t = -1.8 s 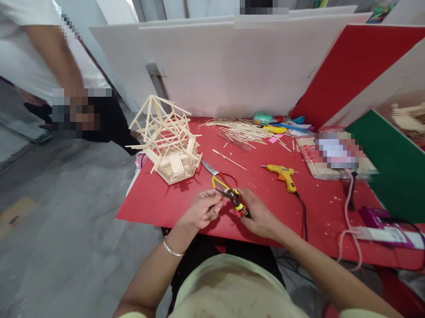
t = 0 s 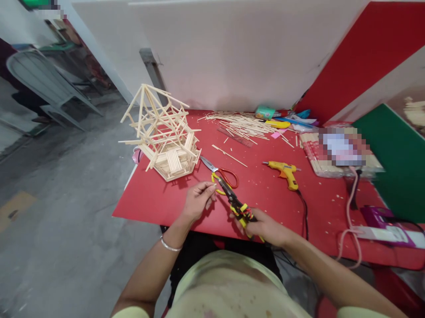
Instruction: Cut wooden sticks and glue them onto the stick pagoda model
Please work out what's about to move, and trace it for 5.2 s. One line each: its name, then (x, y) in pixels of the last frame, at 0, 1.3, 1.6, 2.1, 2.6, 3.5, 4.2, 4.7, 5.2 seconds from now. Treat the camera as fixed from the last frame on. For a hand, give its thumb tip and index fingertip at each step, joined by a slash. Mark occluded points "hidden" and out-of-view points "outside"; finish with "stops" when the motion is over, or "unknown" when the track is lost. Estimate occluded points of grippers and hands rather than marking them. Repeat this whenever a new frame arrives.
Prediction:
black and yellow cutting pliers: (238, 208) (240, 169) stops
scissors with yellow and red handles: (218, 174) (217, 177) (239, 206) (231, 213) (233, 212) (221, 188) stops
yellow hot glue gun: (285, 171) (285, 171) (285, 171) (285, 171) (285, 171) (285, 171) (285, 171) (284, 171) (299, 158)
short wooden stick: (212, 185) (203, 194) (209, 194) (208, 196) (214, 195) (203, 194) (208, 192) (185, 188) (160, 177)
left hand: (216, 186)/(217, 189) (204, 195)/(206, 193) (209, 195)/(212, 194) (213, 198)/(217, 198) (217, 196)/(219, 197) (202, 192)/(200, 190) (209, 195)/(210, 196) (188, 192)/(191, 192) (163, 184)/(168, 184)
right hand: (247, 229)/(236, 220) (221, 183)/(222, 173) (232, 215)/(236, 191) (227, 220)/(229, 201) (229, 215)/(231, 204) (214, 202)/(209, 198) (220, 195)/(214, 192) (277, 179)/(284, 171) (285, 173)/(286, 170)

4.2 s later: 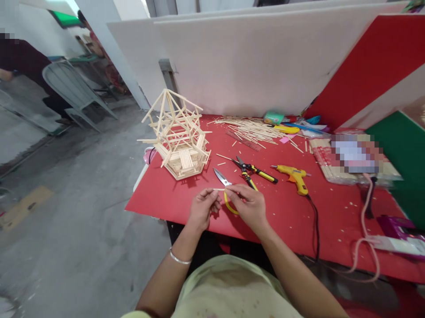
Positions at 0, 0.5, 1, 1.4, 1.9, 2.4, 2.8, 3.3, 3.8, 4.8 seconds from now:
yellow hot glue gun: (295, 176) (294, 174) (309, 160) (208, 144) (181, 142) (181, 140) (182, 141) (182, 144) (182, 142) (186, 140)
short wooden stick: (218, 190) (197, 185) (175, 173) (176, 165) (176, 164) (177, 162) (177, 162) (178, 164) (177, 162) (178, 160)
left hand: (219, 192)/(219, 194) (200, 188)/(202, 189) (177, 179)/(181, 181) (175, 172)/(178, 173) (174, 168)/(178, 172) (176, 165)/(180, 170) (175, 167)/(179, 169) (175, 169)/(179, 170) (176, 167)/(180, 169) (177, 162)/(179, 168)
right hand: (230, 193)/(225, 190) (287, 182)/(294, 174) (296, 175)/(296, 173) (209, 158)/(223, 152) (196, 148)/(195, 133) (198, 146)/(195, 132) (198, 148)/(196, 133) (199, 150)/(196, 135) (199, 149)/(196, 135) (197, 148)/(200, 134)

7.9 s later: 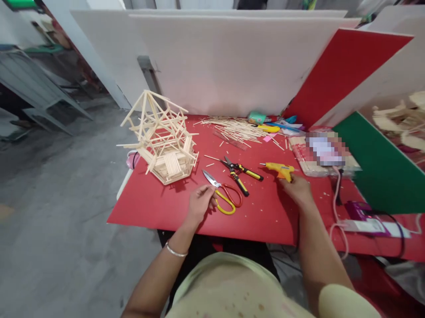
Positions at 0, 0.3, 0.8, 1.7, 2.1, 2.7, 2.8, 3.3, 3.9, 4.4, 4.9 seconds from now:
yellow hot glue gun: (282, 171) (271, 168) (280, 173) stops
short wooden stick: hidden hidden hidden (224, 135) (205, 184) (157, 180) (157, 177) (161, 170) (161, 168) (165, 184) (209, 188)
left hand: (215, 187)/(217, 191) (222, 184)/(223, 188) (218, 159)/(218, 162) (217, 161)/(219, 163) (203, 184)/(206, 186) (157, 180)/(160, 183) (157, 176)/(159, 181) (160, 171)/(162, 176) (162, 170)/(164, 175) (165, 187)/(167, 192) (208, 193)/(208, 188)
right hand: (281, 178)/(284, 180) (272, 172)/(274, 166) (230, 147)/(228, 147) (226, 141)/(223, 144) (208, 188)/(205, 193) (173, 200)/(172, 199) (178, 200)/(176, 200) (185, 202)/(183, 204) (187, 203)/(186, 205) (186, 202)/(184, 206) (233, 182)/(237, 172)

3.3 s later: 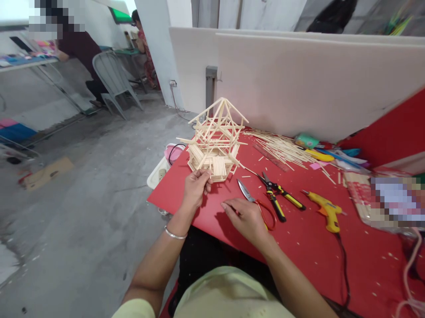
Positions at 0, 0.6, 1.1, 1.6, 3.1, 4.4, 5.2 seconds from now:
short wooden stick: (211, 170) (211, 168) (212, 184) (252, 200) (210, 179) (212, 169) (212, 168)
left hand: (212, 170)/(209, 175) (213, 170)/(210, 175) (214, 187)/(212, 192) (253, 206)/(250, 200) (211, 174)/(208, 178) (214, 169)/(207, 175) (214, 169)/(209, 175)
right hand: (226, 206)/(222, 207) (228, 208)/(224, 209) (229, 208)/(225, 210) (275, 202)/(280, 193) (211, 186)/(208, 194) (212, 176)/(208, 182) (215, 177)/(209, 181)

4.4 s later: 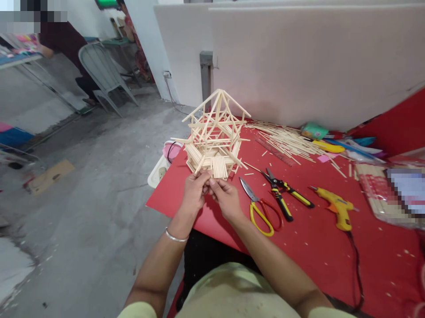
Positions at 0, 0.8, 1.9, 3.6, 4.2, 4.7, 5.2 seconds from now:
black and yellow cutting pliers: (280, 188) (280, 188) (280, 188) hidden (290, 219) (285, 211) (293, 214)
short wooden stick: (212, 171) (212, 171) (212, 171) (268, 194) (272, 194) (268, 196) (276, 204)
left hand: (213, 172)/(207, 178) (214, 172)/(208, 178) (213, 172)/(209, 176) (274, 196)/(269, 195) (279, 196)/(273, 194) (277, 199)/(271, 201) (284, 209)/(282, 212)

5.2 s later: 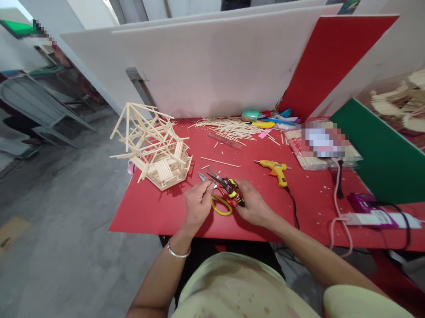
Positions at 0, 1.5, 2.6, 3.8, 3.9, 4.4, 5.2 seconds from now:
black and yellow cutting pliers: (232, 189) (237, 197) (236, 198) (239, 179) (235, 177) (228, 179) (228, 179)
short wooden stick: (209, 185) (221, 199) (208, 186) (204, 189) (202, 189) (203, 191) (199, 195)
left hand: (215, 187)/(216, 190) (221, 201)/(222, 207) (207, 189)/(212, 186) (207, 189)/(208, 189) (205, 189)/(205, 189) (202, 188)/(206, 189) (201, 196)/(201, 195)
right hand: (236, 202)/(230, 184) (248, 209)/(234, 186) (247, 210)/(235, 196) (247, 189)/(246, 183) (241, 185)/(242, 178) (275, 178)/(283, 173) (223, 202)/(220, 193)

